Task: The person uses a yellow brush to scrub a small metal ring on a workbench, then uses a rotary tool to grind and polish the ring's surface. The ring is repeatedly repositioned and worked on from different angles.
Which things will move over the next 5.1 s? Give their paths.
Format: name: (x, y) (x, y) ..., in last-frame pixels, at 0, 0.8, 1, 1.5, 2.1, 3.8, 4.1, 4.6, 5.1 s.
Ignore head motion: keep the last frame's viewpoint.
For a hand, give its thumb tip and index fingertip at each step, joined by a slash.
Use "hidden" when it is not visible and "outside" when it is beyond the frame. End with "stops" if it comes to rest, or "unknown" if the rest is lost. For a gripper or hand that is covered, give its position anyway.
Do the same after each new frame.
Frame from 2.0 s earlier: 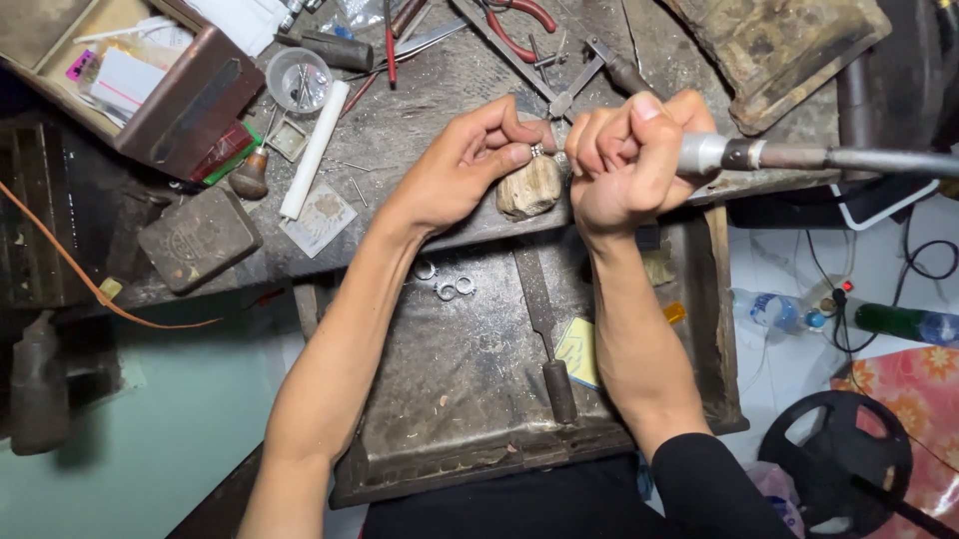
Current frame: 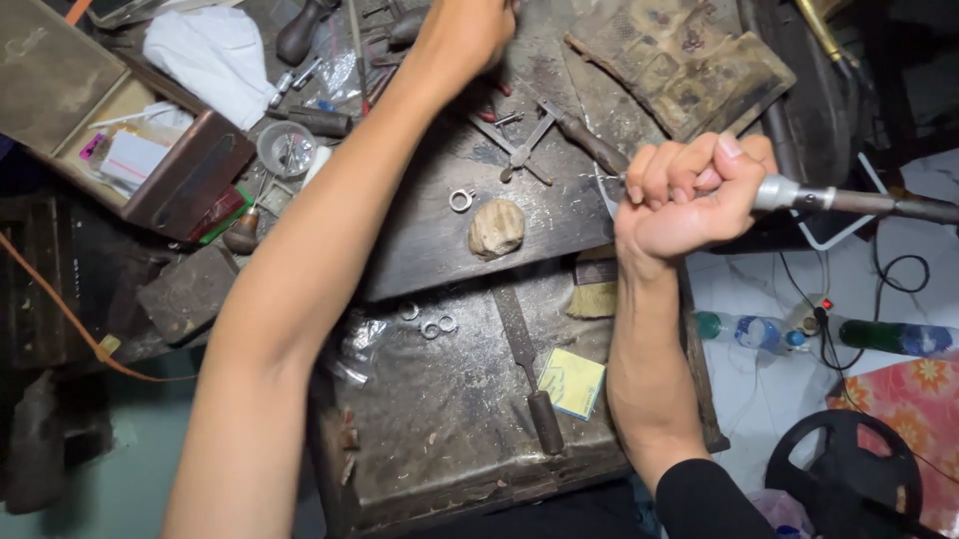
small silver ring: (460, 201) (460, 201) (460, 201) (460, 201) (460, 201) (504, 190) stops
silver flex-shaft rotary tool: (770, 193) (744, 183) (743, 185) (726, 189) (689, 207) (736, 195) stops
white wax stick: (318, 162) (318, 162) (318, 162) (301, 200) (480, 231) (295, 207) stops
left hand: (494, 20)/(502, 25) (489, 285)/(479, 266) (359, 202)/(339, 197) (326, 201)/(302, 203) (477, 234)/(494, 225) (496, 194)/(509, 164) (505, 192)/(512, 170) (501, 193)/(512, 173) (497, 190)/(506, 171)
right hand: (727, 146)/(710, 186) (695, 136)/(690, 177) (694, 137)/(689, 179) (677, 145)/(673, 185) (637, 173)/(636, 210) (686, 155)/(680, 194) (681, 154)/(676, 192) stops

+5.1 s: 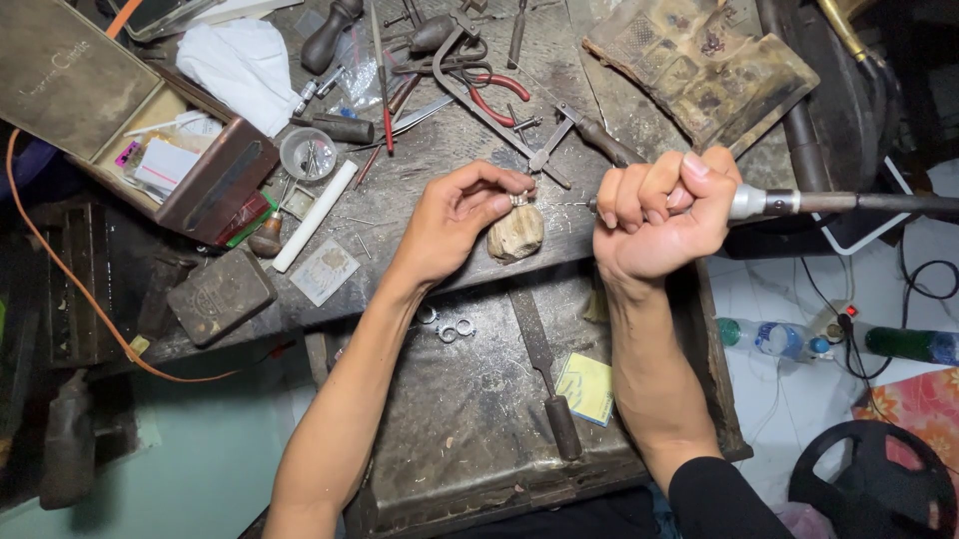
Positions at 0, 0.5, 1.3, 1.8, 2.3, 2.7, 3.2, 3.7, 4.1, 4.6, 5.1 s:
small silver ring: (520, 198) (503, 183) (516, 196) (517, 196) (526, 198) stops
silver flex-shaft rotary tool: (748, 202) (734, 202) (728, 201) (711, 198) (695, 197) (677, 200) (672, 207) (667, 208) (666, 208) (656, 204) (656, 202)
left hand: (512, 198)/(521, 180) (512, 196)/(513, 159) (515, 203)/(521, 172) (524, 210)/(506, 201) (517, 203)/(523, 187) (518, 202)/(519, 193) (520, 203)/(518, 194) (521, 203)/(517, 196) (521, 204)/(517, 197) (521, 205)/(507, 207) (520, 204)/(506, 208)
right hand: (694, 159)/(691, 197) (683, 161)/(681, 198) (677, 161)/(678, 196) (660, 158)/(662, 195) (644, 155)/(645, 194) (624, 155)/(627, 197) (620, 160)/(621, 201) (617, 160)/(618, 202) (615, 160)/(618, 202) (603, 166)/(614, 195) (603, 164)/(615, 191)

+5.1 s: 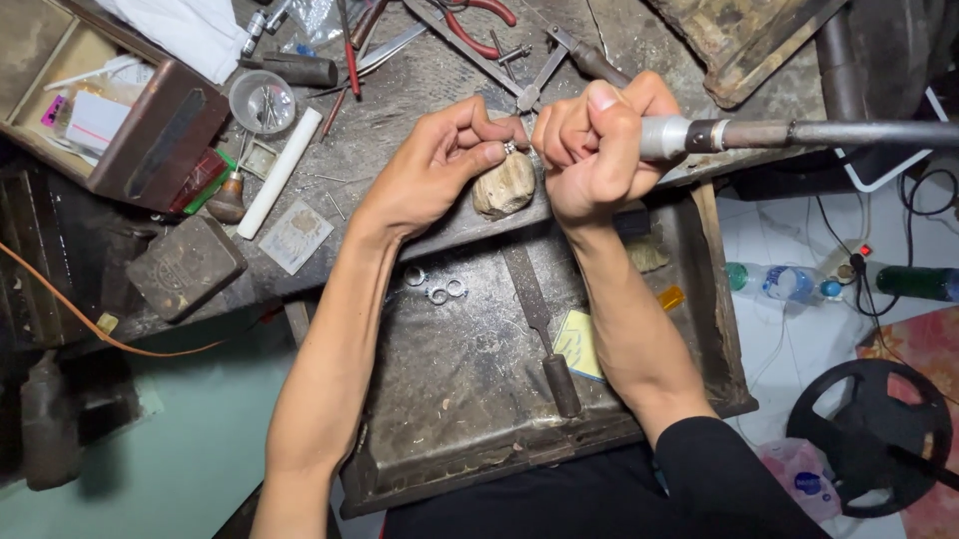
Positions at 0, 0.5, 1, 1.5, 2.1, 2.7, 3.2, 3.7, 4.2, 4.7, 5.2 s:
silver flex-shaft rotary tool: (662, 138) (663, 133) (665, 138) (668, 138) (745, 142) (680, 145) (665, 139) (664, 134) (663, 134) (663, 128) (660, 126)
right hand: (599, 93)/(614, 126) (599, 90)/(613, 126) (604, 95)/(615, 130) (605, 94)/(617, 128) (683, 85)/(673, 126) (621, 95)/(633, 140) (600, 94)/(618, 131) (600, 90)/(616, 126) (599, 95)/(614, 127) (595, 90)/(614, 125) (590, 92)/(612, 122)

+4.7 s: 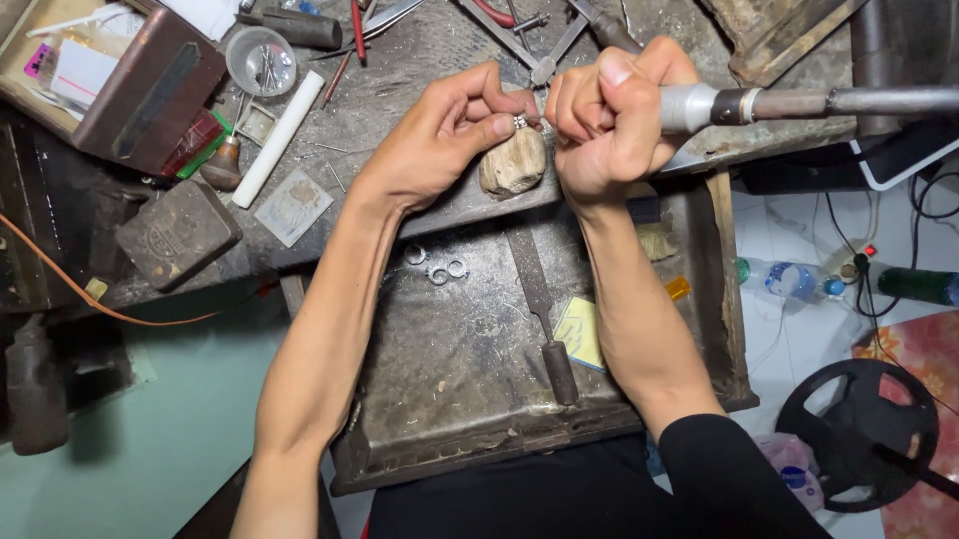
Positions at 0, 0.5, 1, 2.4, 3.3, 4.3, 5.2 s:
small silver ring: (520, 120) (519, 119) (517, 124) (445, 159) hidden (473, 137) (522, 122)
silver flex-shaft rotary tool: (685, 108) (682, 106) (680, 106) (752, 133) (710, 150) (740, 124) (712, 128)
white wax stick: (279, 139) (279, 139) (279, 139) (284, 117) (470, 176) (284, 153) (284, 153)
left hand: (519, 121)/(491, 121) (518, 121)/(489, 121) (515, 122)/(492, 124) (313, 136)/(288, 125) (478, 181)/(482, 166) (477, 147)/(484, 110) (519, 124)/(520, 112)
right hand: (615, 63)/(633, 103) (610, 65)/(630, 100) (612, 61)/(628, 102) (689, 87)/(690, 124) (646, 111)/(649, 152) (678, 80)/(674, 129) (648, 73)/(650, 124)

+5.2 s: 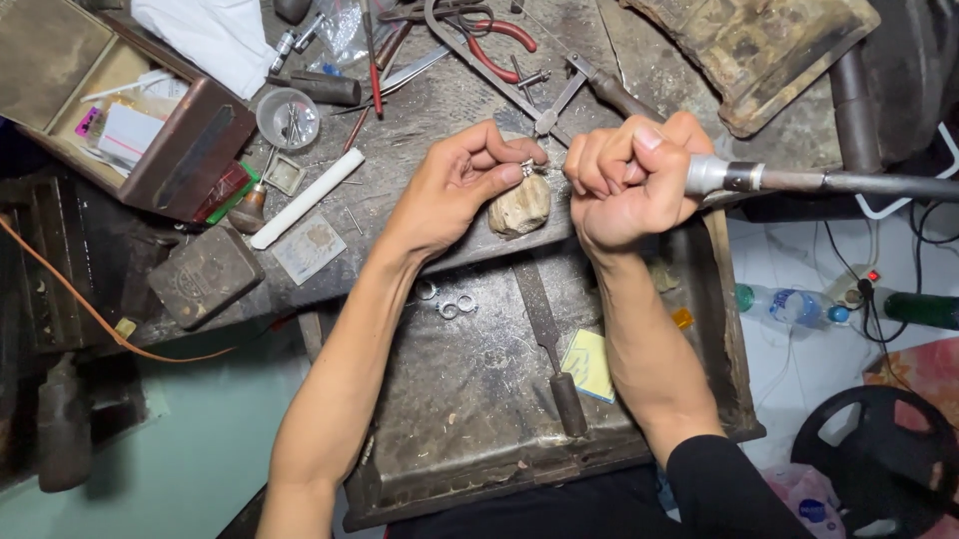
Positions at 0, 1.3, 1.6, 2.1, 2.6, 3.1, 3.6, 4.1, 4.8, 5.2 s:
silver flex-shaft rotary tool: (704, 175) (678, 176) (680, 173) (680, 168) (728, 178) (693, 176) (671, 179) (672, 173) (680, 166) (679, 164)
left hand: (525, 170)/(525, 158) (525, 171)/(494, 172) (526, 169)/(495, 171) (526, 172)/(497, 172) (525, 173)/(511, 173) (520, 173)/(521, 160) (521, 172)/(497, 177) stops
right hand: (643, 127)/(647, 172) (610, 138)/(628, 168) (611, 134)/(628, 166) (615, 130)/(629, 163) (650, 137)/(661, 170) (624, 131)/(635, 176) (600, 140)/(620, 172) (603, 137)/(621, 166) stops

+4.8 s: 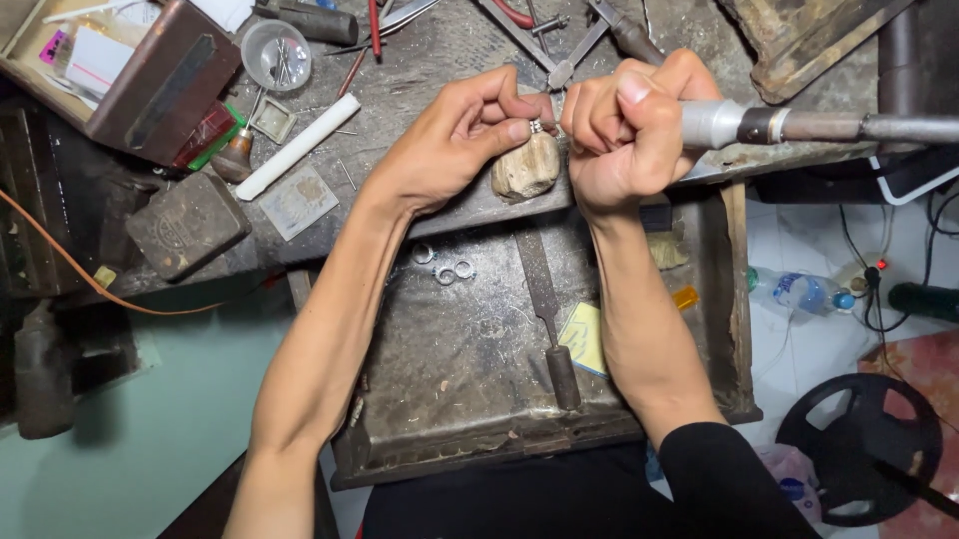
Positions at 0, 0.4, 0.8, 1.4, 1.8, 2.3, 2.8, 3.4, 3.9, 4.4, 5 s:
small silver ring: (535, 126) (534, 125) (535, 128) (537, 122) (536, 128) (536, 126) (536, 125) (531, 111) (552, 164) (546, 149) (547, 159)
silver flex-shaft rotary tool: (709, 124) (707, 122) (709, 120) (726, 132) (698, 127) (715, 105) (736, 148) (782, 143) (693, 186) (677, 167) (676, 171)
left hand: (535, 127)/(499, 125) (534, 128)/(501, 125) (534, 127)/(499, 126) (533, 129)/(520, 124) (532, 129)/(513, 129) (533, 129)/(512, 131) (534, 129)/(523, 124) (525, 119)/(527, 101) (545, 195)/(554, 132) (531, 170)/(533, 122) (537, 184)/(532, 133)
right hand: (630, 81)/(647, 116) (629, 80)/(647, 117) (630, 78)/(648, 116) (646, 85)/(660, 125) (618, 81)/(640, 120) (629, 70)/(649, 106) (646, 112)/(653, 166) (699, 93)/(703, 129) (569, 181)/(591, 132) (547, 178)/(565, 130) (553, 189)/(568, 136)

